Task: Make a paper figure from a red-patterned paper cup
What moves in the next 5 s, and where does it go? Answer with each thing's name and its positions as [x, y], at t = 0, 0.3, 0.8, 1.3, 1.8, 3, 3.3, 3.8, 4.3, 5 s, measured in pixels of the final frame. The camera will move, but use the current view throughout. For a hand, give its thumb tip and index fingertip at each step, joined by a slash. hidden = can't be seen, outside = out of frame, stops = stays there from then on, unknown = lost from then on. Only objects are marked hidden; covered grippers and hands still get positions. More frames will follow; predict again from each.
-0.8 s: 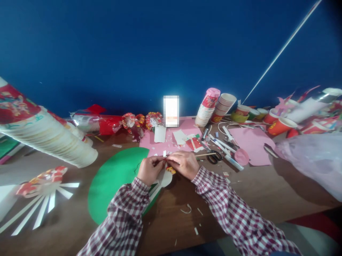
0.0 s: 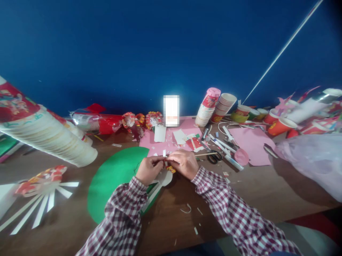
left hand: [163, 162]/[167, 159] [165, 160]/[167, 163] [165, 161]/[166, 166] [165, 160]/[165, 165] [164, 161]/[166, 162] [165, 163]/[166, 159] [165, 163]/[166, 160] [164, 160]/[166, 163] [164, 161]/[166, 162] [165, 162]/[165, 160]

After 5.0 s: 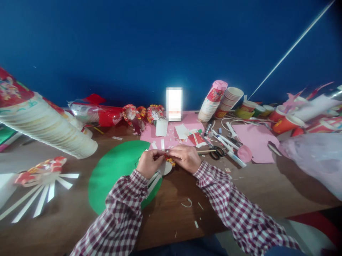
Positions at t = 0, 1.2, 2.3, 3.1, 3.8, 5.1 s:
cut paper cup with white strips and curled red ends: [165, 168] [165, 167] [163, 166] [163, 162] [168, 158] [164, 161]
thin wooden stick: [190, 151] [192, 150] [187, 148] [179, 136] [181, 132] [185, 138]
left hand: [166, 156]/[167, 155] [163, 157]/[167, 158] [161, 156]/[163, 156] [160, 151]/[160, 150] [164, 151]/[164, 151] [163, 154]/[164, 153]
right hand: [169, 157]/[167, 156] [168, 159]/[167, 158] [168, 157]/[166, 155] [164, 162]/[169, 149] [168, 152]/[173, 147] [173, 150]/[169, 147]

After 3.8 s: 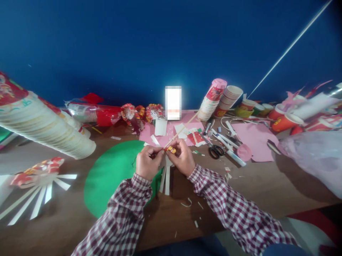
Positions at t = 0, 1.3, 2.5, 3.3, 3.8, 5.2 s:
thin wooden stick: [180, 131] [185, 137] [186, 142] stops
left hand: [163, 151]/[163, 150] [163, 154]/[163, 153] [161, 154]/[162, 154] [162, 153]/[163, 154] [161, 155]/[161, 155] [161, 157]/[160, 157]
right hand: [168, 152]/[172, 146] [173, 150]/[168, 147] [169, 153]/[168, 152] stops

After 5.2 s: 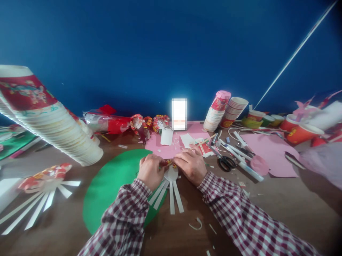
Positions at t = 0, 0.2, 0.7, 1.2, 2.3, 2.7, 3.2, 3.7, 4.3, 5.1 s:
cut paper cup with white strips and curled red ends: [171, 174] [171, 173] [171, 173] [174, 169] [175, 166] [176, 192] [176, 196] [176, 199] [178, 200] [179, 200]
thin wooden stick: [192, 151] [193, 151] [193, 152] [197, 153] [189, 162] [201, 164] [197, 162] [197, 163] [200, 162] [201, 163]
left hand: [167, 166]/[165, 166] [167, 167]/[166, 166] [166, 167]/[164, 168] [169, 162]/[166, 160] [161, 153]/[158, 150] [169, 167]/[171, 169] [171, 169]/[168, 169] [171, 169]/[169, 169] stops
right hand: [176, 161]/[172, 161] [176, 161]/[173, 162] [182, 155]/[179, 156] [177, 164]/[182, 144] [176, 165]/[180, 149] [186, 153]/[184, 148] [178, 163]/[172, 161] [177, 163]/[173, 163] [175, 165]/[172, 162] [174, 167]/[174, 167]

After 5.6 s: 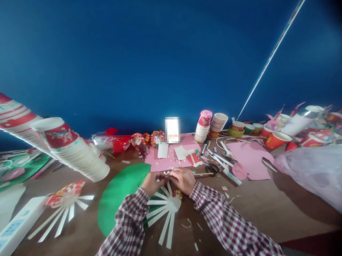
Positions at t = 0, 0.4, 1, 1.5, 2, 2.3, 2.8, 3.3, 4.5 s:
cut paper cup with white strips and curled red ends: [174, 204] [172, 206] [171, 208] [171, 207] [172, 207] [172, 206] [173, 206] [171, 197] [169, 198]
left hand: [167, 180]/[169, 179] [167, 180]/[167, 183] [164, 173]/[165, 184] [166, 176]/[165, 184] [166, 177]/[164, 183] [166, 177]/[165, 183] [166, 179]/[166, 182] [162, 171]/[158, 159] [170, 176]/[171, 177]

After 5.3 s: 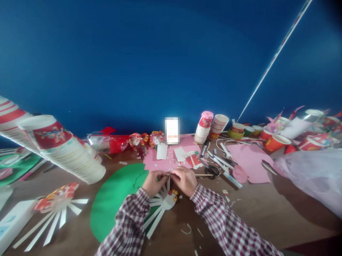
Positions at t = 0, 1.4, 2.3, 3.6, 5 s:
left hand: [167, 176]/[169, 179] [167, 173]/[166, 181] [167, 174]/[166, 178] [167, 173]/[165, 181] [165, 177]/[166, 169]

